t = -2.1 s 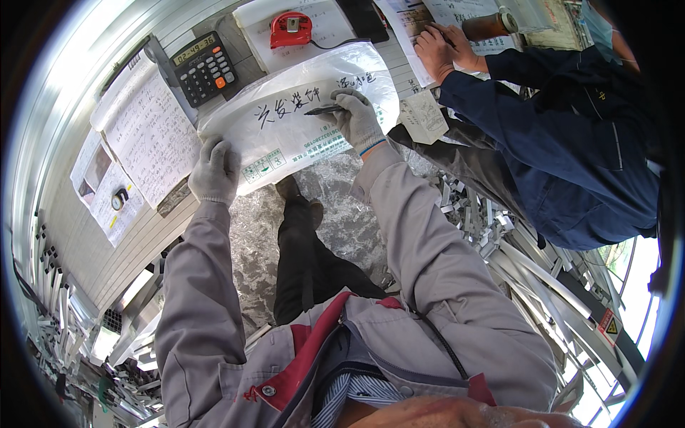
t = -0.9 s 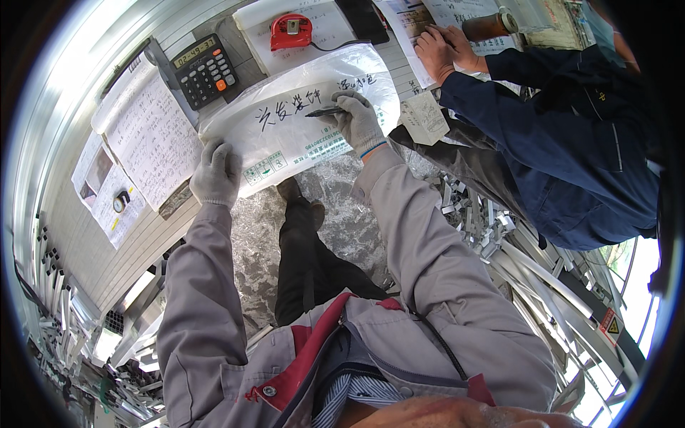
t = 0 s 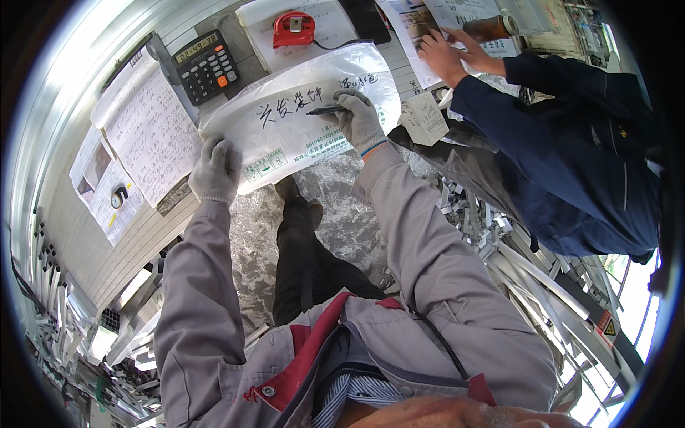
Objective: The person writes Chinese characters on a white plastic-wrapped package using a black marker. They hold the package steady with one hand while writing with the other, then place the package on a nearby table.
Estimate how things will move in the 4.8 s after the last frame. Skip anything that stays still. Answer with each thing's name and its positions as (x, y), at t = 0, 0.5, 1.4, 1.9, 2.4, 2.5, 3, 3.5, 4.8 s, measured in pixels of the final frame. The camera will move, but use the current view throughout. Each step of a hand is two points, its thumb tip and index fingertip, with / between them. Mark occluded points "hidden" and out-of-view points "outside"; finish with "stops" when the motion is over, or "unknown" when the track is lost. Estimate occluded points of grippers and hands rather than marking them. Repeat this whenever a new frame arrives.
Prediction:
black marker: (326, 110) (327, 110) (326, 110) (326, 110) (320, 107) (302, 118) (257, 135) (248, 134) (231, 147)
right hand: (342, 99)/(339, 96) (342, 98)/(339, 97) (342, 99)/(339, 96) (343, 98)/(340, 95) (335, 101)/(331, 99) (321, 111)/(314, 110) (275, 136)/(267, 130) (262, 141)/(257, 133) (391, 44)/(393, 43)

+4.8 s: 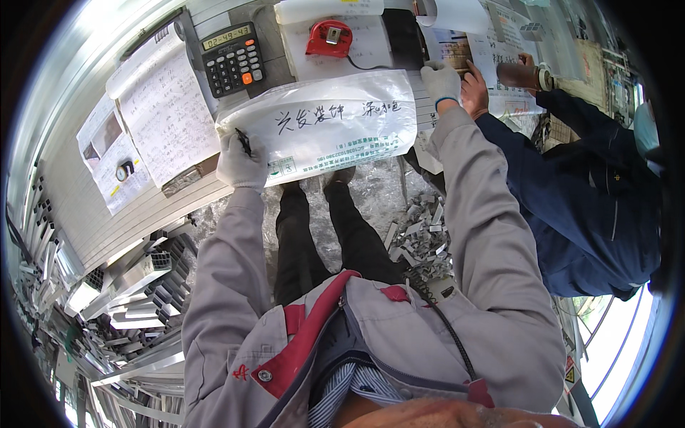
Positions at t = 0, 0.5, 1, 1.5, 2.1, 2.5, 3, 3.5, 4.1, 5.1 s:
black marker: (244, 142) (240, 142) (238, 142) (241, 142) (240, 143) (242, 143) (241, 141) (241, 140) (249, 137) (322, 133)
left hand: (255, 134)/(244, 134) (254, 134)/(241, 139) (253, 134)/(240, 135) (254, 133)/(241, 136) (253, 134)/(240, 135) (253, 134)/(241, 137) (253, 132)/(241, 135) (255, 132)/(243, 135) (257, 131)/(252, 141) (264, 137)/(259, 141)
right hand: (423, 68)/(424, 66) (420, 59)/(423, 46) (419, 51)/(424, 40) (422, 47)/(425, 40) (419, 39)/(423, 31) (423, 38)/(426, 35) (448, 93)/(448, 98) (444, 107)/(457, 102) (283, 171)/(277, 148) (308, 145)/(311, 137)

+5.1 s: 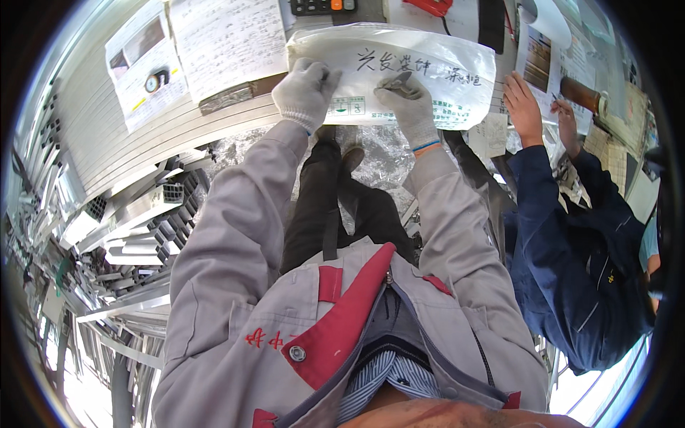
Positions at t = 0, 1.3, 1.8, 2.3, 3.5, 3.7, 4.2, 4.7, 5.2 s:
black marker: (397, 83) outside (473, 18) (452, 109) (377, 100) (363, 104) (354, 98) (357, 103) (364, 103)
white plastic package with green print: (393, 77) (382, 74) (385, 75) (389, 76) (379, 86) (373, 89) (365, 89) stops
left hand: (335, 71)/(327, 74) (314, 83)/(322, 74) (314, 81)/(321, 73) (314, 77)/(319, 72) (308, 76)/(312, 70) (306, 79)/(301, 80) (305, 74)/(302, 77) stops
right hand: (379, 92)/(384, 85) (410, 1)/outside (465, 36)/(469, 13) (447, 121)/(449, 97) (364, 95)/(363, 84) (349, 99)/(350, 88) (341, 94)/(342, 85) (341, 99)/(340, 92) (350, 96)/(350, 90)

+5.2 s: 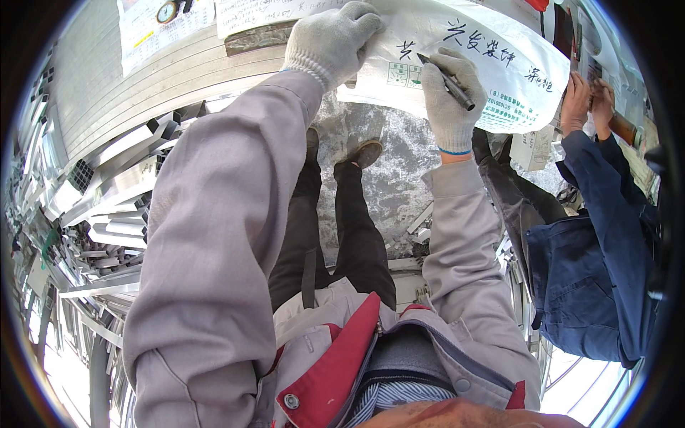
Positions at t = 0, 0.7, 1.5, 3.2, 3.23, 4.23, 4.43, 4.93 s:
black marker: (445, 81) (463, 84) (454, 83) (472, 87) (473, 88) (489, 89) stops
right hand: (428, 68)/(430, 62) (444, 73)/(449, 65) (440, 74)/(445, 64) (456, 73)/(456, 70) (457, 74)/(457, 71) (475, 78)/(478, 72) stops

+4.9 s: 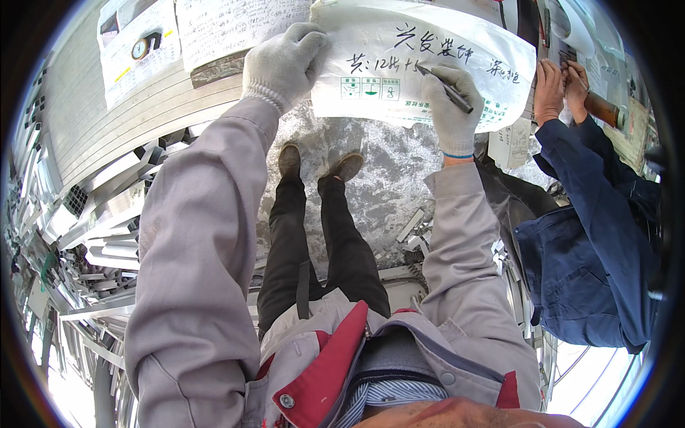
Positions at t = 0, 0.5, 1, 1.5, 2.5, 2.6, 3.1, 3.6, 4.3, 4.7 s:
black marker: (445, 89) (455, 88) (454, 90) (459, 90) (481, 97) stops
right hand: (431, 80)/(432, 75) (439, 78)/(442, 72) (440, 78)/(440, 75) (442, 77)/(443, 74) (468, 86)/(471, 81) stops

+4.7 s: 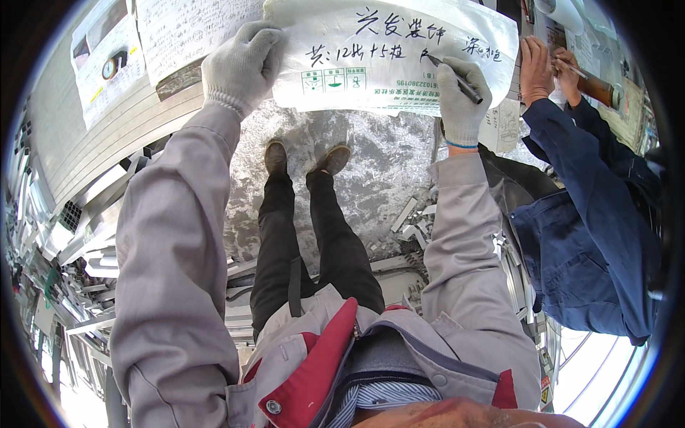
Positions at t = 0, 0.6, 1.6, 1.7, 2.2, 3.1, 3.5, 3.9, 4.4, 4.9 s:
black marker: (455, 78) (454, 82) (463, 80) (462, 82) (465, 83) (467, 79) (467, 81) (478, 85) (474, 81) (484, 85)
right hand: (442, 68)/(442, 63) (442, 69)/(441, 64) (448, 69)/(449, 65) (449, 69)/(450, 64) (452, 70)/(453, 66) (453, 68)/(455, 63) (452, 69)/(454, 66) (464, 72)/(468, 67) (462, 72)/(465, 67) (470, 72)/(474, 68)

